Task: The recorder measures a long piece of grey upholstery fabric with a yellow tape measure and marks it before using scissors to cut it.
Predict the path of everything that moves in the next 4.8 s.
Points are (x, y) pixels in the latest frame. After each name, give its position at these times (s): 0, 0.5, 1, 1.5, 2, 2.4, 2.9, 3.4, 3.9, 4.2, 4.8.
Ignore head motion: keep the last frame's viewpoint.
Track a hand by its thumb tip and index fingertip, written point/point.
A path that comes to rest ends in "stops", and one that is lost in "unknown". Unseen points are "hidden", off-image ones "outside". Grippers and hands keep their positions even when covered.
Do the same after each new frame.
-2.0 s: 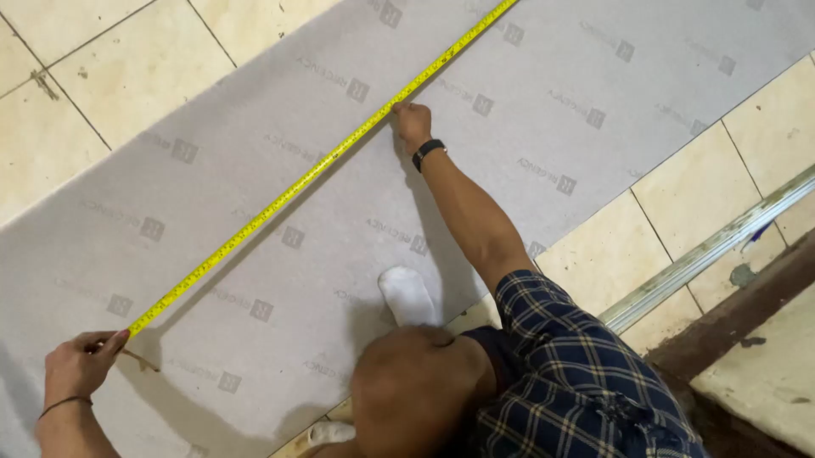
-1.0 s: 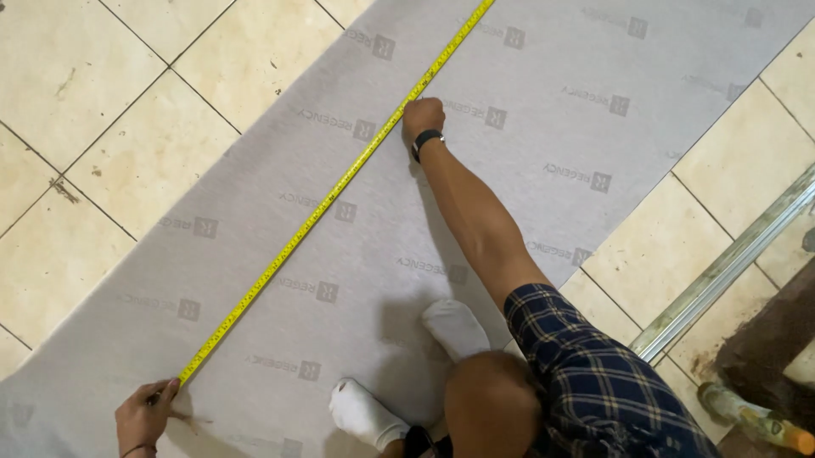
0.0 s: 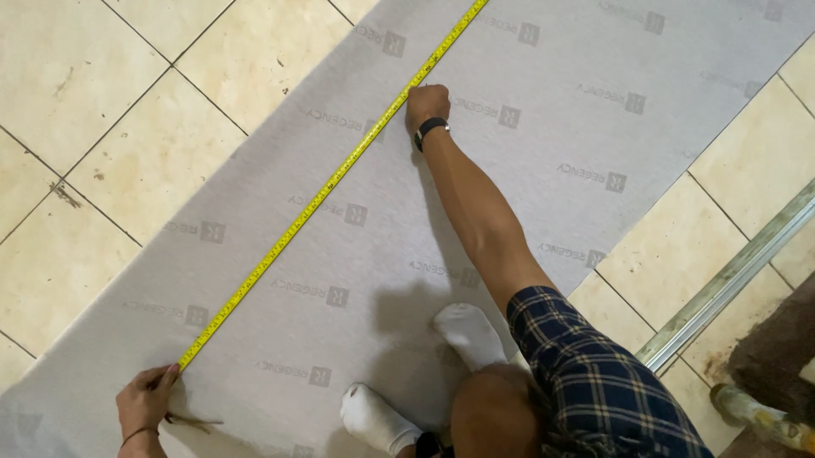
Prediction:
yellow tape measure: (329, 188) (326, 186) (325, 187) (324, 184) (313, 177) stops
thin marking pen: (424, 85) (422, 85) (422, 84) (423, 83) hidden hidden hidden (420, 68) stops
left hand: (177, 366)/(167, 371) (176, 365)/(166, 369) (174, 362)/(166, 365) (171, 362)/(162, 366) (152, 345)/(144, 349) (153, 342)/(146, 344) (156, 338)/(146, 342) stops
right hand: (418, 91)/(419, 98) (418, 89)/(420, 97) (417, 88)/(418, 96) (415, 86)/(417, 94) (412, 81)/(411, 87) (412, 74)/(410, 83) stops

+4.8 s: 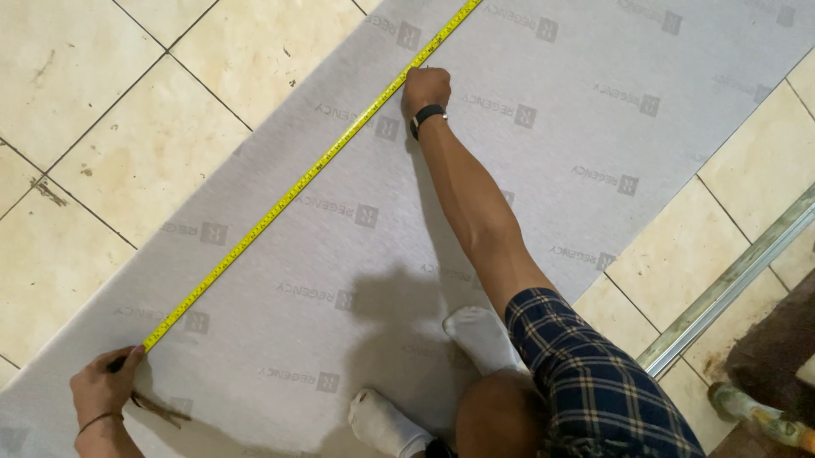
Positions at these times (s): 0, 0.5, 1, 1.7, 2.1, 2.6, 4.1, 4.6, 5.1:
yellow tape measure: (308, 177) (310, 175) (312, 174) (314, 172) (311, 179) (290, 202) (258, 246) stops
thin marking pen: (425, 67) (425, 68) (425, 68) (425, 71) hidden hidden (152, 336) stops
right hand: (417, 73)/(414, 83) (417, 72)/(416, 84) (418, 72)/(416, 82) (415, 72)/(417, 83) (419, 68)/(428, 79) (391, 46)/(391, 45) (157, 336)/(152, 338) stops

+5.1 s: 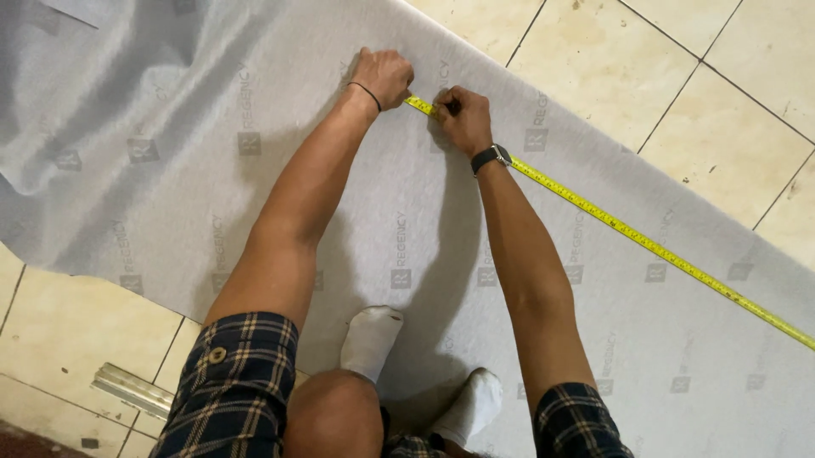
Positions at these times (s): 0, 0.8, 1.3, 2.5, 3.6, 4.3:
yellow tape measure: (563, 192) (563, 193) (564, 194) (586, 356) (476, 384) (396, 387)
left hand: (407, 94)/(402, 88) (406, 95)/(400, 89) (407, 93)/(401, 88) (396, 301)/(392, 284) (227, 351)/(220, 339) (232, 330)/(224, 320)
right hand: (442, 108)/(440, 104) (441, 106)/(439, 105) (444, 109)/(441, 108) (443, 291)/(445, 284) (412, 348)/(412, 340) (350, 338)/(355, 333)

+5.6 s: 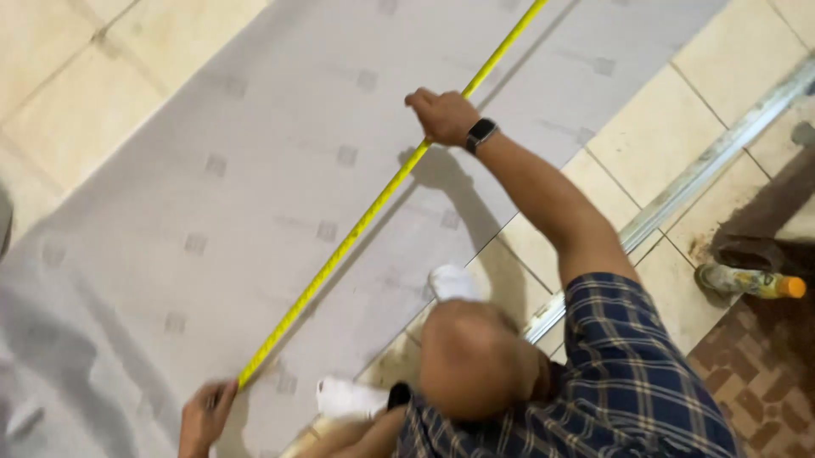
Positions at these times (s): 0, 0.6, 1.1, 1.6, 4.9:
yellow tape measure: (379, 201) (440, 177) (446, 168) (421, 202) (431, 224)
thin marking pen: hidden (501, 133) (502, 120) (508, 118) (538, 121)
left hand: (234, 386)/(229, 383) (301, 318)/(294, 321) (306, 309)/(299, 311) (250, 371)/(244, 370) unknown
right hand: (420, 128)/(411, 107) (495, 125)/(501, 131) (498, 117)/(500, 123) (504, 116)/(501, 125) (525, 124)/(523, 130)

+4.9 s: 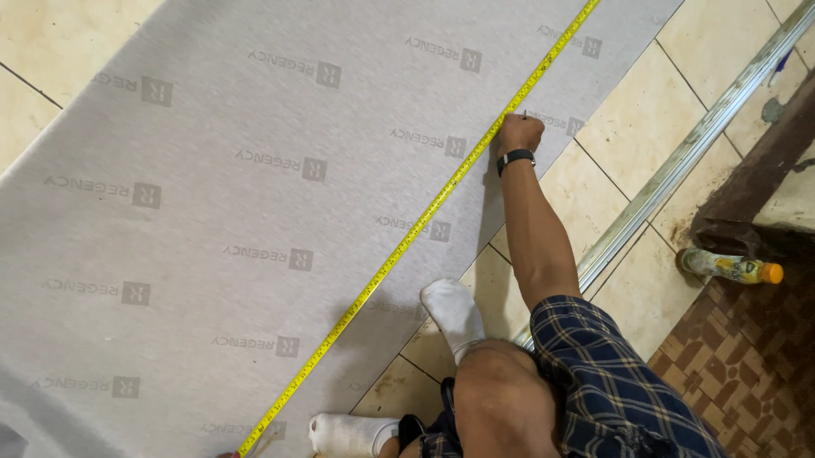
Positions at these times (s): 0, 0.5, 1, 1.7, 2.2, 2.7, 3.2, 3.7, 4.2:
yellow tape measure: (418, 228) (416, 227) (410, 232) (357, 275) (347, 285) (340, 278) (353, 246) (335, 272) (360, 218)
thin marking pen: (523, 114) (521, 113) hidden hidden hidden hidden hidden (499, 115) hidden
right hand: (510, 117)/(508, 124) (508, 115)/(506, 123) (502, 119)/(503, 127) (509, 104)/(519, 101) unknown

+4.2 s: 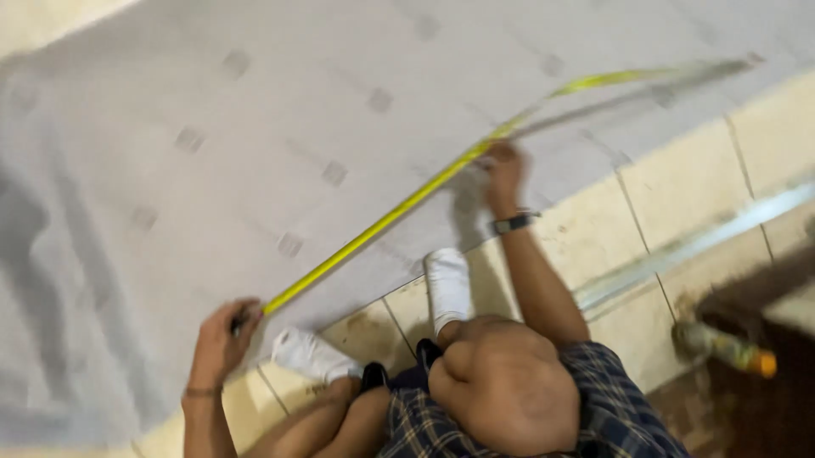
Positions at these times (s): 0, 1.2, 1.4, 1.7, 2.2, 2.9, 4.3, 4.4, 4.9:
yellow tape measure: (452, 170) (412, 169) (412, 170) (422, 167) (429, 157) (422, 183) (396, 209) stops
left hand: (258, 316)/(254, 303) (294, 303)/(286, 284) (296, 304)/(286, 285) (296, 304)/(285, 284) (297, 312)/(291, 288) (305, 296)/(292, 269) (305, 296)/(288, 273) stops
right hand: (493, 156)/(486, 146) (382, 207)/(376, 210) (389, 199)/(381, 200) (400, 189)/(391, 195) (411, 178)/(401, 187) (369, 217)/(359, 233) (367, 221)/(358, 240) stops

